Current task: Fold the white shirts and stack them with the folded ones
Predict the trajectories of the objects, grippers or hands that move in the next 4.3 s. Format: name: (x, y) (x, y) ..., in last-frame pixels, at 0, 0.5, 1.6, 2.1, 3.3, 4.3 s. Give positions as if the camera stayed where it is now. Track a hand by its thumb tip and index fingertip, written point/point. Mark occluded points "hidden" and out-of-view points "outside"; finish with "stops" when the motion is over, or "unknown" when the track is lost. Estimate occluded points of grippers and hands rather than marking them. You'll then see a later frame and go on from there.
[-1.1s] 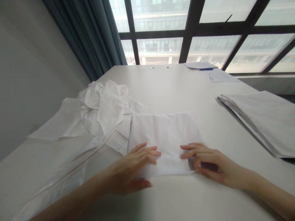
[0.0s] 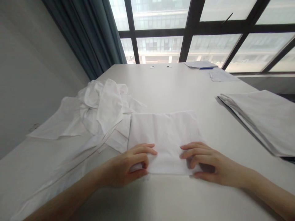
left hand: (145, 171)/(145, 173) (143, 170)/(141, 172) (144, 173)/(160, 165) (144, 173)/(163, 174) (146, 171)/(163, 169) (147, 169)/(159, 168)
right hand: (195, 176)/(193, 173) (197, 168)/(196, 172) (193, 172)/(178, 160) (193, 175)/(178, 170) (194, 164)/(177, 164) (198, 171)/(196, 171)

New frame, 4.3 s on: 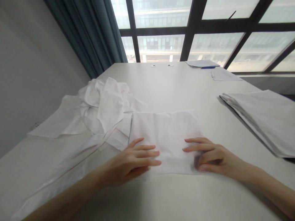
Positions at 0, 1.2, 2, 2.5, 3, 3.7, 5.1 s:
partly folded white shirt: (165, 140) (165, 140) (165, 140) (166, 141) (167, 141) (169, 141) (171, 146)
left hand: (148, 169)/(160, 167) (160, 129)/(160, 115) (142, 123)/(143, 114) (134, 116)/(139, 110) (133, 115)/(135, 114) (138, 112)/(136, 109) (145, 124)/(146, 120)
right hand: (199, 172)/(197, 171) (171, 128)/(165, 118) (182, 125)/(180, 113) (188, 118)/(189, 108) (187, 119)/(188, 106) (192, 112)/(194, 109) (188, 123)/(188, 122)

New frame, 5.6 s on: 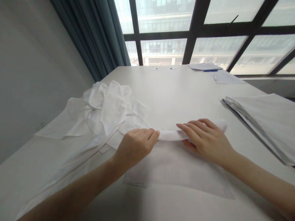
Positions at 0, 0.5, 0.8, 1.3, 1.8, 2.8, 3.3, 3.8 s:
partly folded white shirt: (174, 155) (176, 159) (176, 161) (176, 160) (175, 158) (176, 154) stops
left hand: (156, 136)/(157, 136) (159, 142)/(162, 142) (168, 149)/(168, 142) (162, 143)/(165, 141) (157, 133)/(156, 131) (146, 119)/(146, 118) (145, 118)/(145, 116) (142, 120)/(146, 118)
right hand: (182, 138)/(179, 130) (183, 144)/(177, 141) (179, 148)/(174, 142) (180, 145)/(175, 142) (187, 131)/(188, 131) (195, 119)/(195, 121) (195, 119)/(194, 119) (194, 119)/(192, 117)

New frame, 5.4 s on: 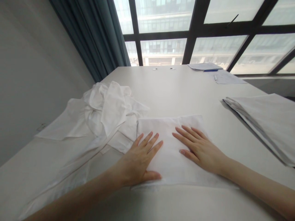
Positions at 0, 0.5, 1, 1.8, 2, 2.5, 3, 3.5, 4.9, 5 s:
left hand: (162, 177)/(163, 144) (157, 193)/(167, 160) (158, 192)/(167, 162) (154, 190)/(156, 180) (153, 178)/(153, 181) (159, 190)/(153, 183) (158, 188)/(152, 181) (157, 179)/(152, 179) (152, 180)/(158, 182) (155, 179)/(159, 183)
right hand: (181, 150)/(173, 135) (194, 151)/(185, 136) (195, 178)/(179, 163) (200, 174)/(188, 165) (202, 168)/(192, 168) (198, 180)/(190, 170) (201, 174)/(194, 174) (200, 164)/(196, 166) (204, 160)/(193, 158) (203, 160)/(193, 158)

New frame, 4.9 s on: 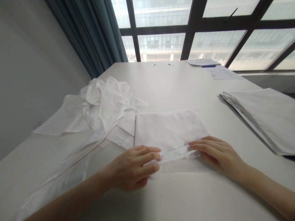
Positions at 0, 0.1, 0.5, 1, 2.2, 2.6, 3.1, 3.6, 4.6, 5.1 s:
partly folded white shirt: (172, 140) (172, 140) (172, 140) (172, 140) (172, 142) (172, 142) (172, 142) (172, 142) (174, 149) (178, 155)
left hand: (150, 171)/(156, 172) (153, 170)/(156, 173) (158, 179)/(157, 180) (158, 192)/(154, 189) (157, 184)/(157, 178) (155, 183)/(171, 179) (144, 151)/(155, 146) (161, 133)/(163, 118) (145, 114)/(143, 114) (153, 125)/(147, 122)
right hand: (200, 151)/(190, 150) (199, 151)/(190, 150) (200, 150)/(190, 150) (204, 161)/(204, 170) (199, 137)/(194, 126) (197, 147)/(188, 132) (195, 145)/(187, 130) (173, 126)/(169, 115) (194, 118)/(192, 120) (190, 128)/(187, 123)

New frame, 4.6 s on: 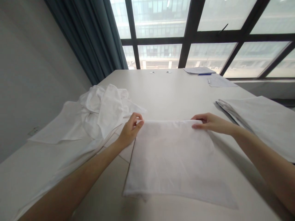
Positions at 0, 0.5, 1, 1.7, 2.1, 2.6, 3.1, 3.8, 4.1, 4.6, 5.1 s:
partly folded white shirt: (173, 157) (176, 164) (176, 165) (176, 170) (176, 170) (176, 171) (176, 170) (175, 166) stops
left hand: (144, 121)/(142, 121) (152, 133)/(146, 130) (154, 133)/(150, 139) (168, 153)/(161, 150) (165, 149)/(160, 152) (171, 161)/(161, 155) (169, 155)/(163, 155) (152, 130)/(153, 129) (155, 132)/(154, 132) (149, 124)/(146, 130) (151, 126)/(150, 128)
right hand: (192, 126)/(190, 127) (188, 136)/(185, 131) (172, 136)/(169, 135) (175, 149)/(169, 145) (175, 152)/(170, 146) (175, 156)/(172, 152) (172, 155)/(170, 152) (172, 136)/(171, 135) (171, 136)/(171, 135) (175, 129)/(177, 133) (175, 133)/(178, 135)

